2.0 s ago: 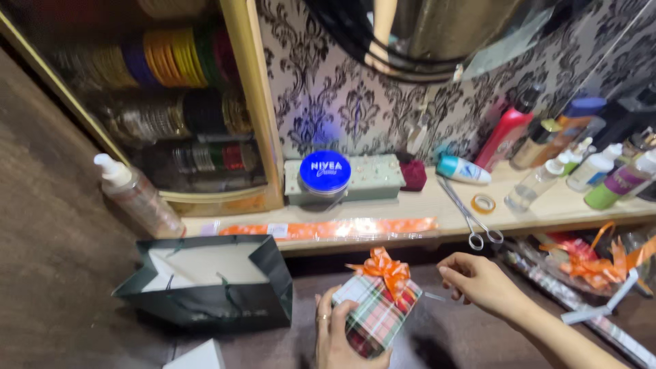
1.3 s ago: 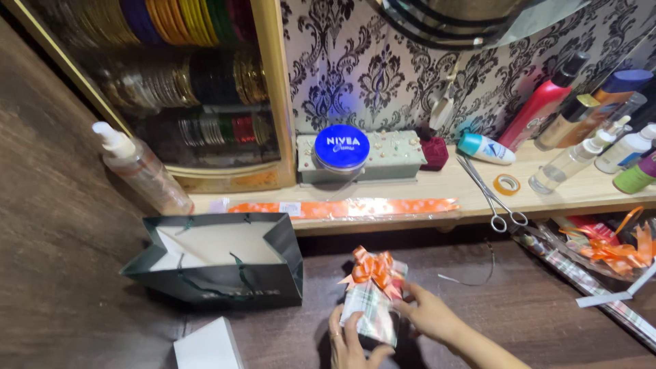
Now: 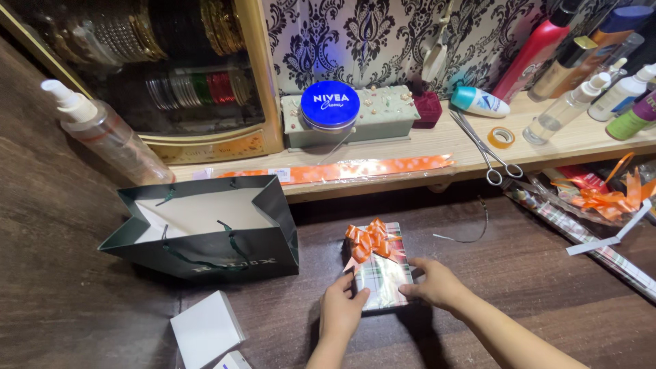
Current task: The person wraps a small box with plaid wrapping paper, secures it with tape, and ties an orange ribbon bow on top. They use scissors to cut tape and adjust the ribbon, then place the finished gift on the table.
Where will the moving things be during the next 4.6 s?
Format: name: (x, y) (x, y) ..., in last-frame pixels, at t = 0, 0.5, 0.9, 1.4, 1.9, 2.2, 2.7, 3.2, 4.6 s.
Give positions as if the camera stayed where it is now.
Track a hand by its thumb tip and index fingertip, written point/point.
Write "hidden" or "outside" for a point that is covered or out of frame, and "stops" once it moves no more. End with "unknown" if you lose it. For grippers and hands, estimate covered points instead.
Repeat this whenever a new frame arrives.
plaid gift box with orange bow: (379, 269) (375, 267) (380, 264) (392, 272) (411, 315) (426, 298) (433, 299) (432, 303) (461, 284)
left hand: (368, 293)/(352, 275) (363, 286)/(351, 266) (367, 286)/(350, 263) (373, 293)/(360, 266) (398, 335)/(362, 287) (414, 356)/(398, 298) (421, 360)/(404, 296) (394, 317)/(356, 279) (399, 301)/(380, 267)
right hand: (403, 292)/(409, 262) (398, 286)/(406, 258) (401, 284)/(406, 254) (433, 267)/(422, 260) (466, 249)/(440, 257) (473, 260)/(444, 264) (478, 272)/(454, 251) (510, 283)/(470, 257) (520, 278)/(482, 236)

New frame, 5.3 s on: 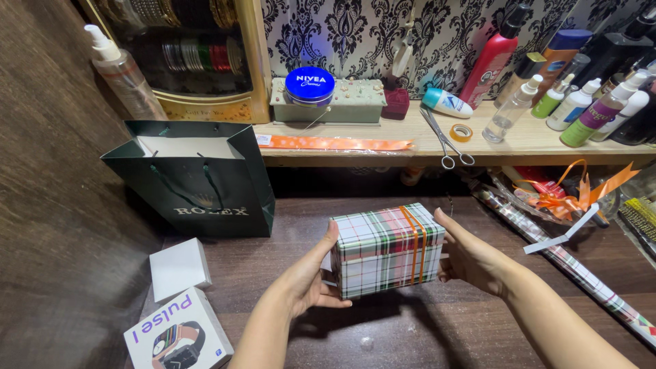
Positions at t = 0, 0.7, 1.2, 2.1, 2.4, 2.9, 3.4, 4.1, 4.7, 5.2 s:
plaid gift box with orange bow: (387, 250) (397, 241) (384, 236) (386, 238) (381, 229) (381, 217) (378, 226) (382, 228) (381, 224) (374, 236)
left hand: (328, 223)/(346, 250) (367, 249)/(352, 233) (356, 236)/(352, 232) (347, 255)/(339, 249) (347, 259)/(335, 241) (354, 261)/(340, 212) (353, 277)/(346, 221) (354, 278)/(344, 222) (357, 253)/(345, 224) (352, 263)/(344, 239)
right hand: (439, 213)/(414, 240) (442, 238)/(416, 240) (428, 241)/(410, 235) (429, 212)/(411, 201) (406, 237)/(394, 226) (400, 242)/(393, 202) (399, 263)/(396, 203) (401, 264)/(407, 204) (405, 234)/(404, 219) (398, 247)/(396, 232)

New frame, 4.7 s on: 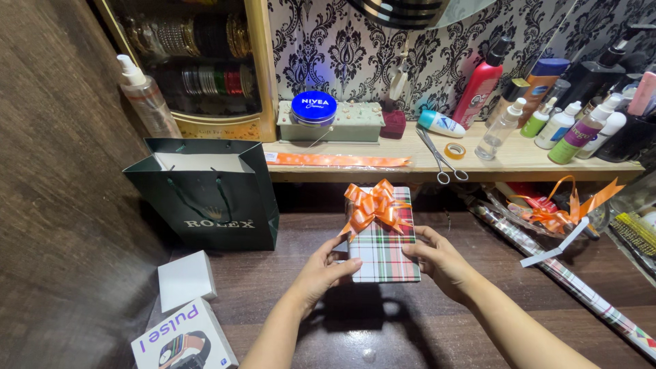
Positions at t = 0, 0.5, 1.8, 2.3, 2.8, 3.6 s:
plaid gift box with orange bow: (381, 236) (375, 249) (363, 287) stops
left hand: (360, 264)/(347, 237) (354, 274)/(346, 253) (349, 303)/(343, 282) (312, 284)/(298, 251) (303, 288)/(291, 254) (302, 289)/(289, 253)
right hand: (405, 246)/(404, 232) (399, 259)/(396, 245) (388, 295)/(387, 284) (433, 274)/(443, 245) (445, 275)/(460, 245) (441, 277)/(456, 245)

